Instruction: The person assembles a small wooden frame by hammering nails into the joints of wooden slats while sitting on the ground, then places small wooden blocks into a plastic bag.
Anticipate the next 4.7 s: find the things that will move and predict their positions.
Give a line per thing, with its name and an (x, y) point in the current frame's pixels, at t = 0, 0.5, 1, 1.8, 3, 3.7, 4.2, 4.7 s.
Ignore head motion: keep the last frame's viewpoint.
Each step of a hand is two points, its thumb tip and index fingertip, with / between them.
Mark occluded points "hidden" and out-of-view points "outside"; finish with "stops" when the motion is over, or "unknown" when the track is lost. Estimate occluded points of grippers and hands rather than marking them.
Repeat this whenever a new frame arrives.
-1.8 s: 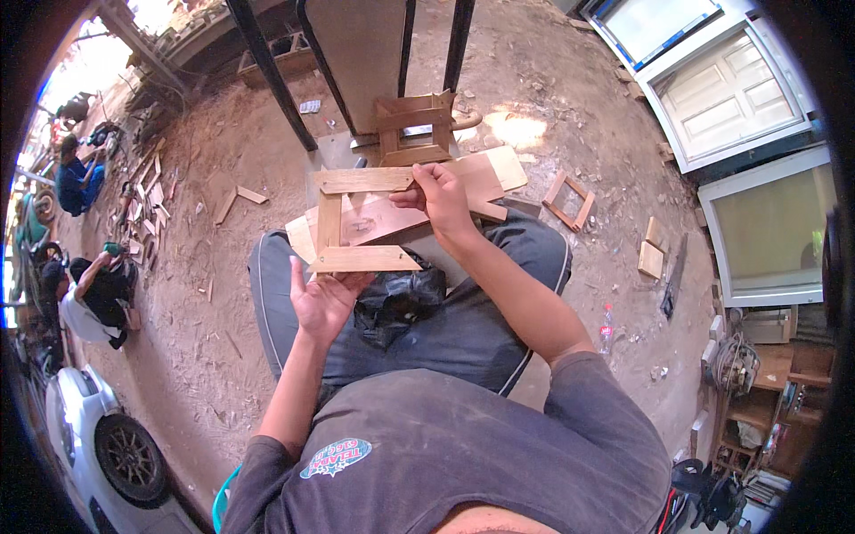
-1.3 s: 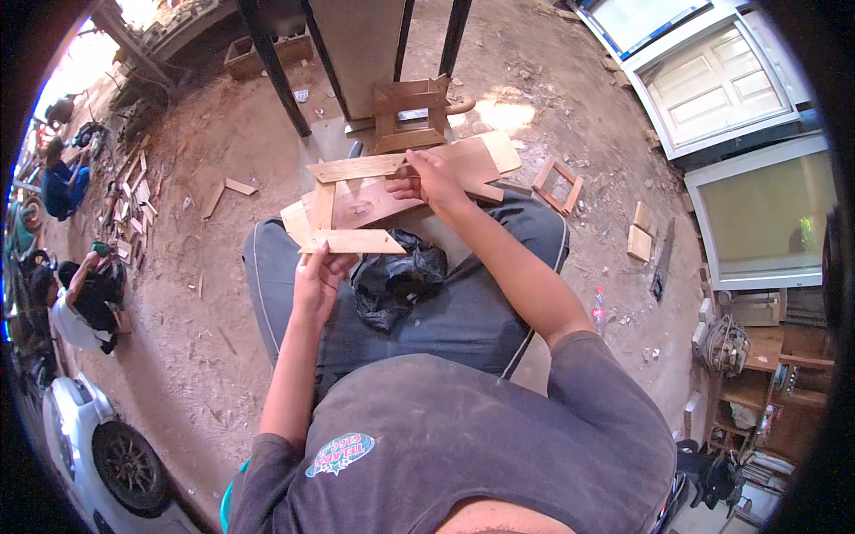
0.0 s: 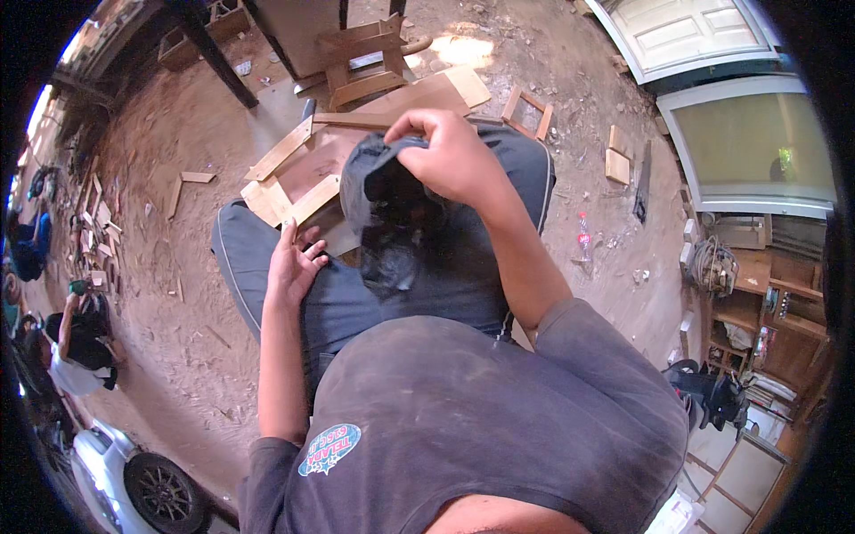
black plastic bag: (390, 211) (393, 185) (384, 194) (382, 206) (365, 242) (340, 213) (333, 178) (343, 193)
left hand: (293, 218)/(305, 221) (343, 248)/(318, 240) (349, 250)/(340, 241) (324, 202)/(325, 206) (299, 218)/(320, 214) (285, 212)/(307, 195) (285, 217)/(302, 194) (291, 223)/(321, 198)
right hand: (403, 156)/(396, 146) (415, 139)/(413, 146) (450, 156)/(449, 125) (592, 142)/(611, 77) (407, 210)/(401, 205) (378, 226)/(412, 154) (357, 210)/(361, 222) (395, 213)/(395, 228)

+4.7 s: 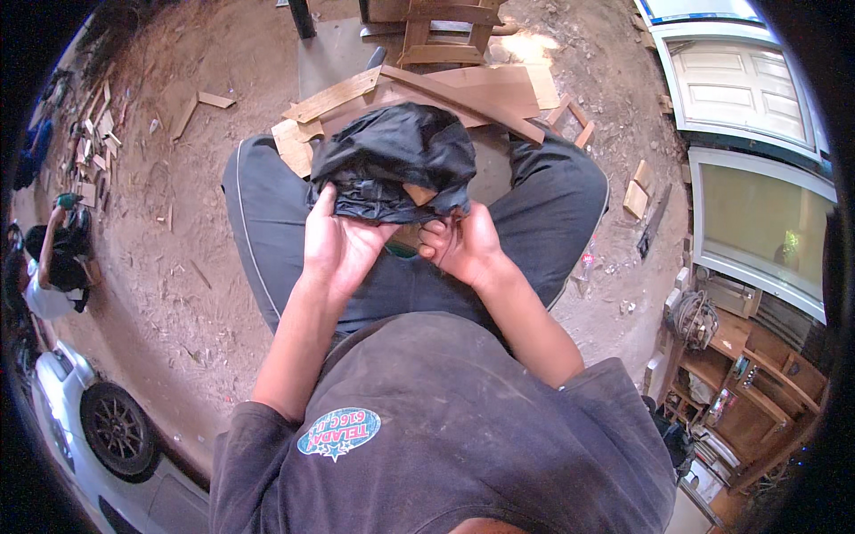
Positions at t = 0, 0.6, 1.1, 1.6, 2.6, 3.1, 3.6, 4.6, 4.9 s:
black plastic bag: (394, 160) (390, 161) (383, 161) (392, 171) (398, 182) (398, 185) (404, 192) (395, 191) (371, 182)
small wooden block: (418, 194) (414, 194) (426, 208) (447, 213) (504, 232) (465, 258) (448, 257) (513, 275) (512, 263)
small wooden block: hidden hidden (396, 187) (398, 189) (409, 202) (427, 224) (428, 243) (493, 253) (520, 224)
left hand: (330, 180)/(370, 160) (350, 181)/(376, 174) (352, 185)/(368, 168) (350, 191)/(380, 175) (321, 213)/(372, 177) (326, 227)/(382, 187) (326, 244)/(386, 196) (297, 207)/(345, 171) (270, 208)/(313, 171)
right hand: (446, 197)/(444, 215) (441, 218)/(442, 241) (480, 216)/(488, 185) (445, 229)/(458, 208) (493, 237)/(521, 212) (453, 252)/(451, 237) (423, 258)/(448, 249) (477, 269)/(490, 251) (517, 231)/(499, 221)

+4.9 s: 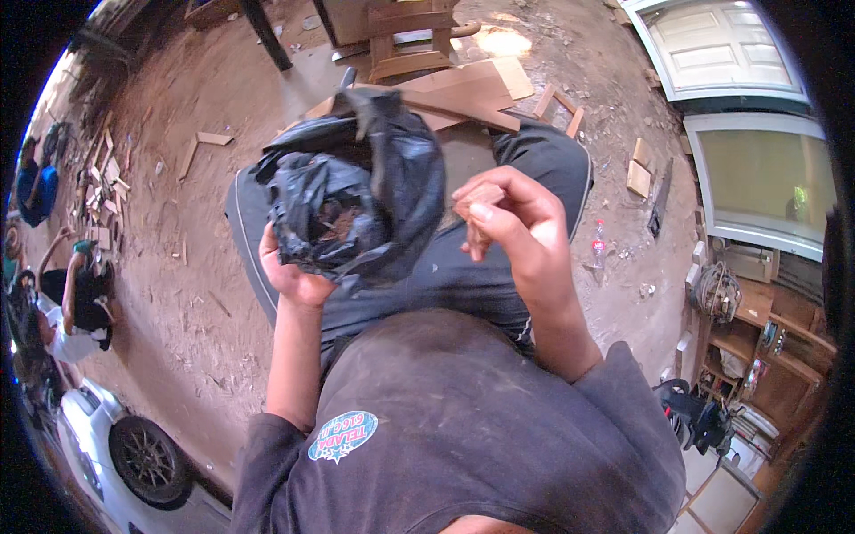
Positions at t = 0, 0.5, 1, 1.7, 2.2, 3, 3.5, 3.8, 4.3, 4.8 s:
black plastic bag: (350, 190) (289, 181) (302, 155) (370, 172) (386, 200) (356, 234) (350, 240) (349, 226) (343, 207) (336, 186)
small wooden block: (478, 200) (578, 198) (594, 211) hidden hidden hidden hidden hidden hidden hidden
small metal nails or bits: hidden hidden hidden hidden hidden hidden hidden (373, 260) (349, 206) (335, 190)
left hand: (264, 224)/(295, 186) (224, 225)/(243, 191) (235, 187)/(268, 154) (272, 198)/(318, 161) (312, 199)/(361, 171) (284, 241)/(329, 205) (275, 240)/(313, 203) (264, 232)/(300, 189) (263, 223)/(297, 183) (282, 217)/(307, 199)
right hand: (474, 206)/(459, 202) (591, 174)/(584, 173) (607, 213)/(600, 207) (621, 177)/(630, 155) (442, 228)/(439, 220) (420, 267)/(424, 268) (411, 271)/(416, 263) (407, 260)/(407, 251) (369, 215)/(380, 204) (353, 195)/(357, 187)

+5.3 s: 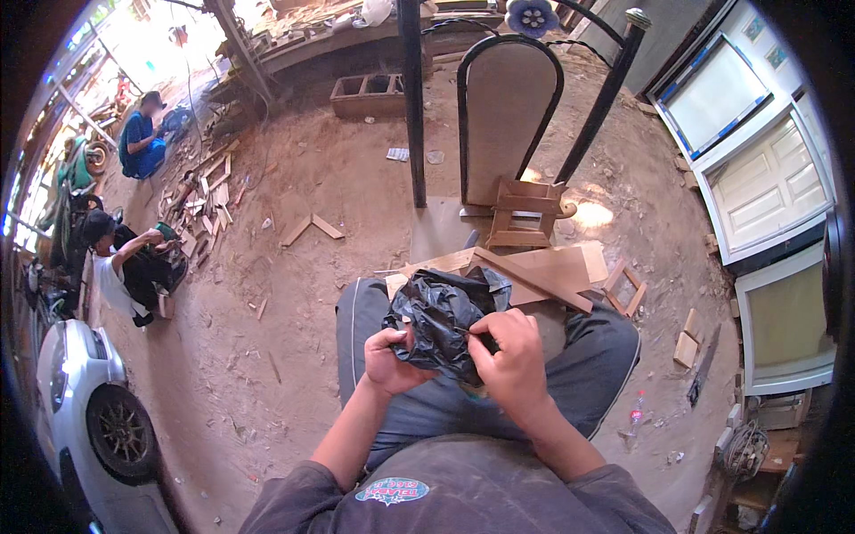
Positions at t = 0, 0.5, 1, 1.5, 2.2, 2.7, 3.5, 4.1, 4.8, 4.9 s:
black plastic bag: (441, 318) (444, 325) (449, 324) (443, 322) (443, 318) (438, 311) (353, 298) (347, 307) (424, 344) (434, 340)
small metal nails or bits: (466, 331) (474, 340) (475, 337) (475, 340) (479, 340) (479, 331) (486, 242) (445, 231) stops
left hand: (392, 333)/(432, 320) (399, 335)/(439, 320) (406, 346)/(444, 328) (400, 344)/(444, 318) (393, 343)/(435, 313) (377, 331)/(410, 306) (286, 325)/(312, 292) (282, 331)/(302, 301) (347, 320)/(380, 303) (355, 309)/(395, 297)
right hand: (472, 338)/(478, 334) (481, 346)/(487, 341) (476, 341)/(486, 341) (481, 344)/(493, 346) (490, 343)/(499, 338) (490, 337)/(499, 333) (487, 245)/(495, 246) (453, 234)/(451, 229) (462, 319)/(443, 309) (472, 331)/(458, 313)

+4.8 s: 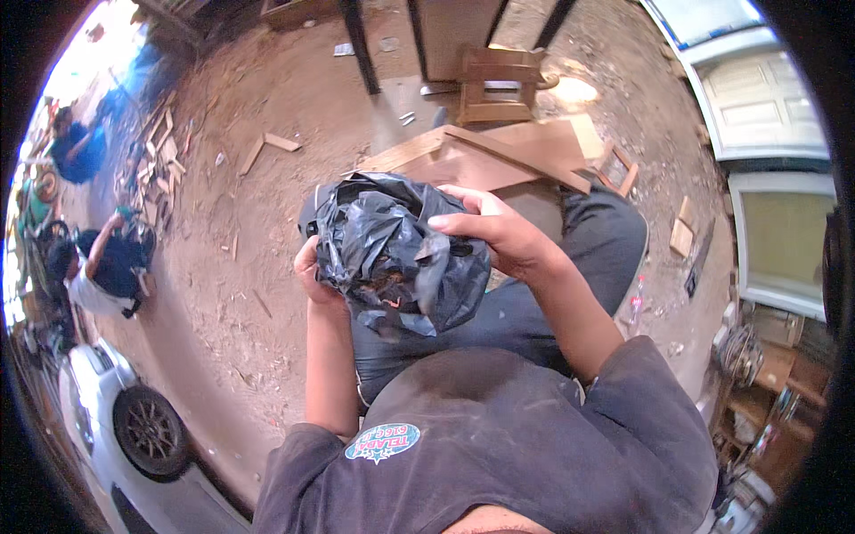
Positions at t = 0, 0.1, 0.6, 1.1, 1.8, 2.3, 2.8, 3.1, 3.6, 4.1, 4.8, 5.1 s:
black plastic bag: (398, 251) (409, 246) (450, 237) (458, 252) (468, 246) (459, 225) (449, 191) (454, 178) (462, 170) (493, 153) (519, 131) (514, 131)
left hand: (306, 241)/(341, 212) (311, 227)/(355, 202) (412, 221)/(414, 204) (410, 211)/(424, 205) (398, 201)/(421, 194) (416, 208)/(423, 196) (411, 187)/(430, 172) (379, 177)/(413, 156) (382, 165)/(408, 143) (431, 141)/(459, 138) (425, 123)/(453, 102) (411, 124)/(438, 101)
right hand: (438, 216)/(414, 206) (454, 229)/(433, 208) (485, 221)/(460, 188) (470, 243)/(459, 222) (502, 215)/(485, 206) (505, 209)/(489, 174) (484, 192)/(490, 189) (523, 170)/(503, 149) (520, 177)/(495, 155) (550, 154)/(526, 136) (583, 156)/(568, 136) (583, 158)/(571, 136)

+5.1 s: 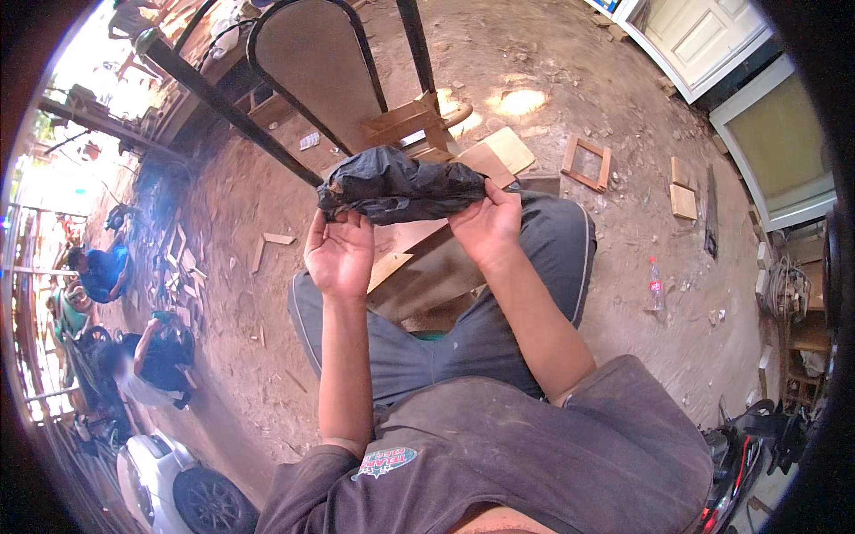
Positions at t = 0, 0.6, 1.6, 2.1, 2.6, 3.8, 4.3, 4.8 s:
black plastic bag: (401, 186) (411, 174) (392, 227) (392, 208) (398, 187) (403, 167) (398, 155) (500, 108)
left hand: (316, 215)/(321, 193) (326, 206)/(334, 182) (310, 193)/(338, 209) (370, 238)/(351, 236) (359, 198)/(360, 185) (376, 210)/(382, 184) (347, 176)/(351, 160) (397, 198)/(384, 190)
right hand: (489, 177)/(467, 162) (499, 173)/(479, 154) (485, 163)/(466, 161) (435, 214)/(433, 214) (444, 181)/(439, 173) (457, 180)/(444, 173) (440, 182)/(444, 169) (502, 135)/(526, 119)

